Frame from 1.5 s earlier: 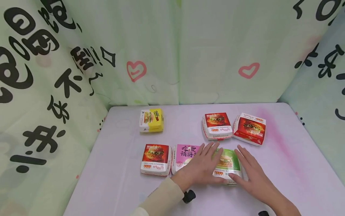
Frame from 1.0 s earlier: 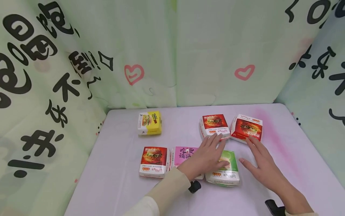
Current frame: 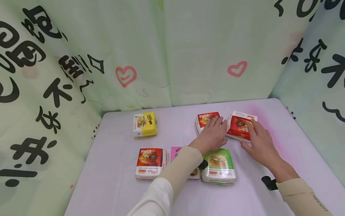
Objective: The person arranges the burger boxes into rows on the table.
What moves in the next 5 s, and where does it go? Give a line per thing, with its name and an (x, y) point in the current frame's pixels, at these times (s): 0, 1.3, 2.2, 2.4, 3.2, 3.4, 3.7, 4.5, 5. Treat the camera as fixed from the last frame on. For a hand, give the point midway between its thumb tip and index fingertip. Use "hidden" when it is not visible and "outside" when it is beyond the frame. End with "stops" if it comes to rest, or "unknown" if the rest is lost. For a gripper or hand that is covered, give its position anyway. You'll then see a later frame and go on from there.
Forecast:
yellow burger box: (145, 124) (145, 124) (145, 124) (145, 124) (143, 123) (144, 123) (146, 124) (149, 127) (152, 128)
left hand: (230, 130) (205, 122) (157, 120) (151, 120) (137, 120) (141, 122) (144, 123) (147, 124) (153, 128)
right hand: (247, 133) (224, 128) (184, 124) (178, 123) (155, 125) (154, 128) (157, 129) stops

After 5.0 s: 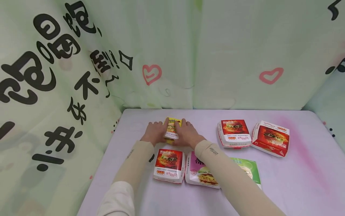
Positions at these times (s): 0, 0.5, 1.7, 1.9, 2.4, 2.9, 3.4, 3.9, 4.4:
yellow burger box: (172, 130) (175, 129) (176, 135) (177, 136) stops
left hand: (172, 129) (177, 128) (177, 134) (177, 135) (175, 136) (175, 137) (175, 127) (190, 121) (202, 122)
right hand: (178, 132) (182, 129) (183, 135) (184, 136) (184, 138) (193, 133) (212, 124) (228, 121) (235, 124)

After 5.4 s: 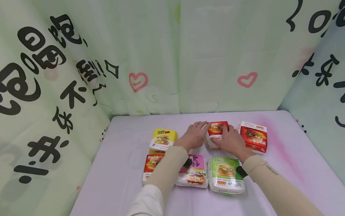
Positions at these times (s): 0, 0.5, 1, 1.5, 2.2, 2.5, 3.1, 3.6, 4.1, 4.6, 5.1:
red and white burger box: (217, 134) (218, 133) (218, 132) (216, 132) (206, 132) (202, 134) (199, 134) (200, 131) (202, 132) (202, 135) (203, 136)
left hand: (211, 129) (215, 135) (214, 136) (214, 135) (203, 132) (202, 132) (201, 132) (204, 129) (207, 131) (206, 136) (203, 138)
right hand: (221, 133) (219, 134) (219, 134) (220, 134) (212, 133) (208, 134) (208, 135) (211, 130) (211, 131) (211, 135) (209, 138)

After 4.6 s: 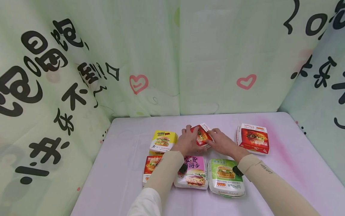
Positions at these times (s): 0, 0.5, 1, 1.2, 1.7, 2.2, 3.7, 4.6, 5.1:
red and white burger box: (201, 136) (203, 137) (203, 138) (201, 139) (196, 141) (194, 141) (199, 135) (201, 138) (201, 140)
left hand: (206, 138) (203, 140) (204, 140) (203, 139) (197, 139) (196, 140) (201, 136) (204, 138) (204, 139)
right hand: (210, 136) (208, 139) (209, 140) (207, 140) (201, 141) (201, 141) (204, 135) (206, 134) (211, 136)

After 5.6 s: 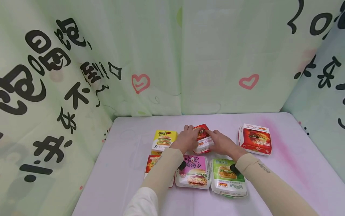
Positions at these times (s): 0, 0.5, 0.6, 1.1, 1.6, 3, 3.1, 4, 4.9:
red and white burger box: (201, 139) (201, 138) (201, 138) (198, 139) (193, 140) stops
left hand: (204, 136) (203, 139) (203, 139) (200, 138) (196, 141) (190, 139) (190, 139) unknown
right hand: (210, 138) (211, 139) (210, 139) (206, 140) (202, 142) (199, 141) (199, 141) (207, 136) (235, 133)

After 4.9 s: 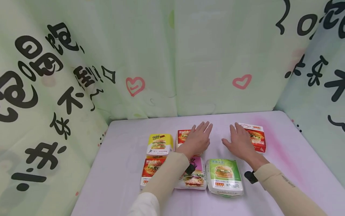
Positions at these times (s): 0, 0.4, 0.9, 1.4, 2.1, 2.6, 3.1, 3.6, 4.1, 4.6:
red and white burger box: (251, 138) (251, 138) (249, 137) (240, 137) (234, 136) (232, 135) (230, 136) (229, 137) (228, 136) (222, 136)
left hand: (214, 131) (229, 132) (236, 137) (236, 138) (230, 139) (229, 138) (229, 138) (228, 137) (227, 135) (220, 134)
right hand: (230, 133) (242, 134) (246, 137) (242, 139) (247, 139) (247, 139) (238, 141) (237, 140) (235, 138) (230, 138)

